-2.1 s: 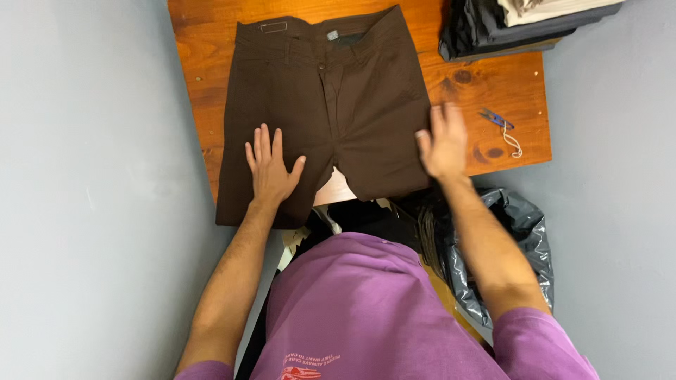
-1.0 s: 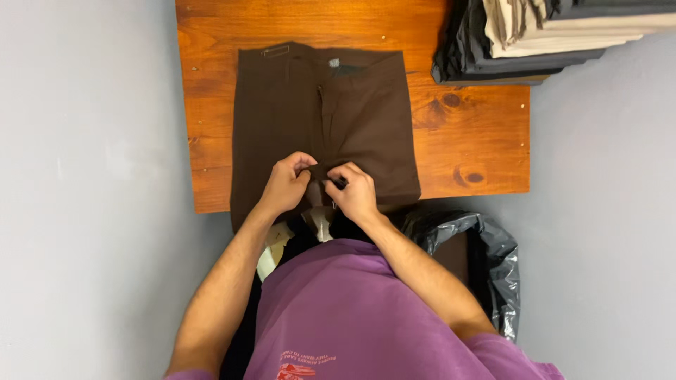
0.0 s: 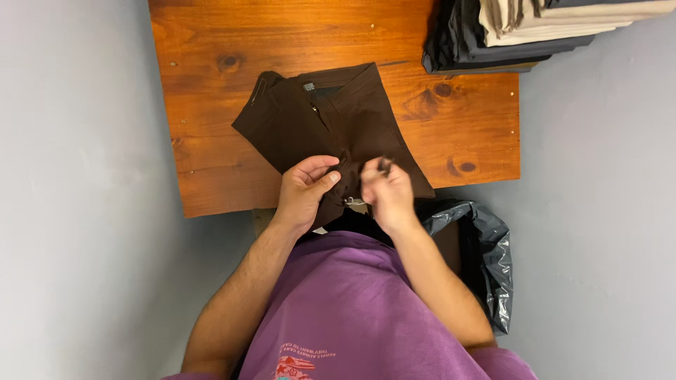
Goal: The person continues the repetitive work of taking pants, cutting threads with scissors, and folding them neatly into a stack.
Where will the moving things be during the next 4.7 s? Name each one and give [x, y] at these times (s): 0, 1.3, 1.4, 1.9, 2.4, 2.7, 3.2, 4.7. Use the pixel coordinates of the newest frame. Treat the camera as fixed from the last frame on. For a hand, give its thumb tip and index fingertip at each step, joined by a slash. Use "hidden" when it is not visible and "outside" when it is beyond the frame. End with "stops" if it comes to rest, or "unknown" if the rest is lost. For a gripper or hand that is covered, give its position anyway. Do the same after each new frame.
brown pants: [333, 137] [340, 143] [340, 147] [340, 157] [338, 159] [339, 162] [341, 165] [286, 154]
blue thread snips with white string: [384, 167] [378, 190] [382, 194] [383, 205] [385, 212] [381, 213] [385, 220] [356, 162]
left hand: [340, 179]/[337, 164] [327, 179]/[323, 174] [330, 181]/[325, 177] [331, 188]/[325, 182] [326, 187]/[319, 184] [333, 195]/[327, 191] [335, 199]/[329, 196] [318, 270]/[304, 278]
right hand: [363, 180]/[367, 188] [364, 196]/[368, 181] [364, 198]/[369, 183] [365, 208]/[375, 195] [366, 220]/[379, 199] [358, 219]/[372, 202] [362, 222]/[372, 210] [338, 197]/[317, 157]

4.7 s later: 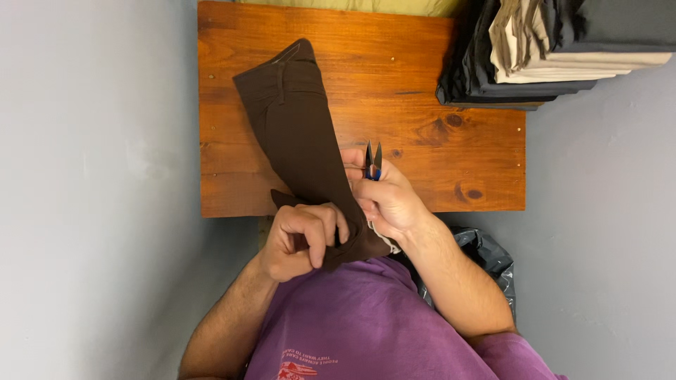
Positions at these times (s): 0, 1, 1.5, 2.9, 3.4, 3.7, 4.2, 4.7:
brown pants: [308, 158] [344, 125] [349, 120] [356, 203] [364, 221] [369, 218] [373, 278] [417, 310]
blue thread snips with white string: [373, 167] [439, 146] [438, 143] [489, 161] [496, 153] [502, 155] stops
left hand: [330, 266]/[316, 272] [384, 203]/[382, 197] [363, 183]/[367, 175] [314, 159]/[322, 150] [318, 180]/[330, 159] [318, 199]/[329, 172] [279, 241]/[303, 233] [303, 256]/[262, 186]
right hand: [351, 203]/[336, 165] [419, 165]/[418, 133] [423, 165]/[410, 136] [472, 154]/[479, 152] [492, 160]/[511, 151] [442, 170]/[449, 146] [463, 262]/[464, 236] [560, 334]/[561, 333]

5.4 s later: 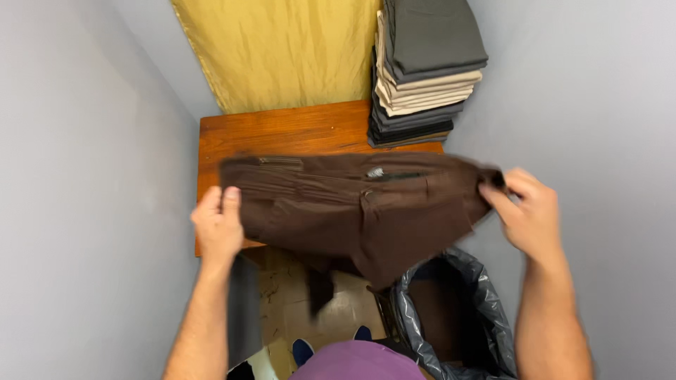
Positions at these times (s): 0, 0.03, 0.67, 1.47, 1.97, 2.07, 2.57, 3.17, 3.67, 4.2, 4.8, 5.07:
brown pants: [359, 216] [354, 218] [309, 226] [294, 199] [282, 233] [282, 231] [265, 236] [235, 229] [258, 176] [301, 155] [304, 168] [304, 168]
left hand: [236, 192]/[232, 216] [227, 189]/[228, 212] [171, 183]/[178, 204] [259, 221]/[259, 222] [249, 225]/[240, 211] [240, 224]/[236, 215] [212, 242]/[216, 231] [135, 250]/[145, 212] [181, 154]/[179, 121] [255, 86]/[242, 70] [300, 150]/[285, 134] [270, 132]/[251, 125]
right hand: [479, 198]/[499, 212] [470, 189]/[484, 205] [417, 162]/[408, 166] [307, 284]/[279, 271] [319, 219]/[325, 210] [323, 216]/[332, 210] [346, 217]/[322, 224] [330, 238]/[324, 222] [345, 222]/[347, 208] [350, 161]/[356, 161] [310, 198]/[331, 176] [313, 199]/[337, 178]

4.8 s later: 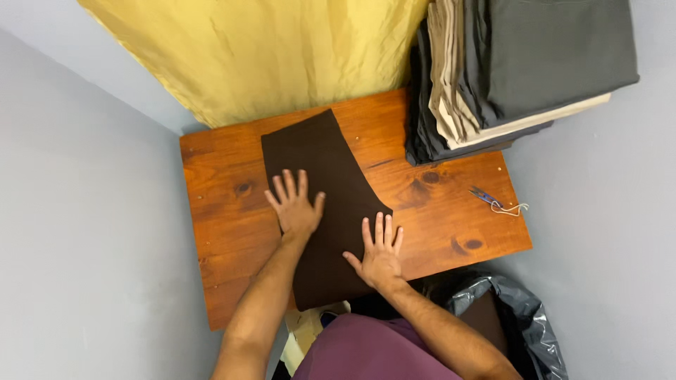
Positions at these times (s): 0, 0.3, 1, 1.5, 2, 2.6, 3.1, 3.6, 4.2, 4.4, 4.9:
brown pants: [327, 206] [327, 206] [330, 214] [338, 246] [335, 291] [329, 221] [328, 211] [328, 211] [325, 211] [326, 217] [330, 228]
blue thread snips with white string: [486, 197] [486, 197] [486, 197] [486, 197] [486, 197] [486, 197] [483, 194] [463, 208] [414, 273] [415, 289] [416, 343]
left hand: [323, 192]/[299, 169] [281, 173]/[252, 163] [334, 311]/[311, 304] [320, 355]/[317, 346] outside [304, 272]/[285, 256] [330, 264]/[332, 259] [342, 254]/[344, 251] [358, 292]/[360, 291] [346, 302]/[347, 306] [367, 313]/[372, 325]
right hand: [342, 257]/[365, 222] [345, 257]/[373, 224] [346, 306]/[353, 295] outside/[375, 341] outside [367, 244]/[379, 228] [484, 216]/[496, 194] [462, 218]/[460, 214] [365, 289]/[400, 298] [364, 302]/[400, 314] [390, 332]/[415, 356]

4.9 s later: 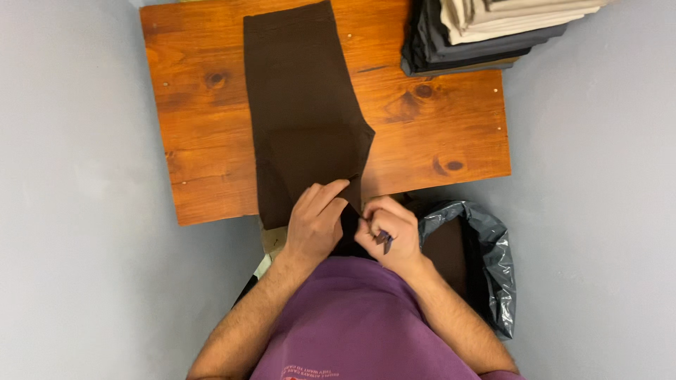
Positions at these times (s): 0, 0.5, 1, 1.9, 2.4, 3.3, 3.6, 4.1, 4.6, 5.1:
brown pants: [308, 127] [322, 133] [314, 141] [327, 151] [328, 152] [319, 154] [313, 157] [313, 155] [311, 154] [314, 148]
blue thread snips with white string: [384, 241] [418, 245] [403, 261] [390, 287] [394, 276] [399, 259] [395, 257] [384, 267] [388, 281] [379, 260]
left hand: [339, 200]/[343, 214] [369, 227]/[365, 238] [361, 275]/[347, 270] [379, 293]/[361, 288] [384, 298]/[366, 288] [352, 263]/[355, 235] [335, 238]/[338, 222] [305, 230]/[311, 244] [348, 249]/[347, 257] [351, 256]/[353, 262]
right hand: [361, 222]/[382, 242] [397, 243]/[394, 241] [371, 262]/[373, 261] [395, 300]/[384, 309] [426, 307]/[401, 306] [357, 275]/[386, 280] [353, 261]/[387, 274] [359, 263]/[381, 279] [362, 268]/[384, 294] [382, 275]/[373, 286]

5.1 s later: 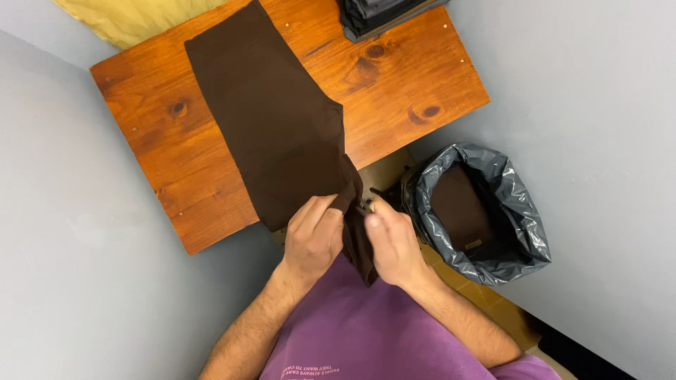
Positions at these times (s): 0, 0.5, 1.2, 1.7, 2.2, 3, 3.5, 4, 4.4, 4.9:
brown pants: [280, 132] [277, 134] [281, 135] [285, 137] [285, 132] [289, 137] [306, 117] [332, 117] [354, 143] [342, 130]
blue thread snips with white string: [369, 208] [363, 215] [364, 216] [361, 220] [390, 202] [417, 65] [414, 51] stops
left hand: [339, 212]/[344, 218] [333, 210]/[341, 214] [332, 213]/[342, 222] [335, 225]/[352, 216] [389, 273]/[367, 215] [345, 264]/[346, 249] [432, 230]/[436, 220] [510, 172]/[541, 113] [310, 103]/[290, 77] [244, 185]/[205, 178]
right hand: [375, 220]/[373, 237] [363, 223]/[375, 239] [368, 224]/[378, 242] [360, 230]/[373, 240] [401, 211]/[390, 234] [412, 67]/[417, 65] [413, 56]/[416, 38] [495, 170]/[492, 145] [569, 192]/[589, 146] [563, 55]/[566, 15]

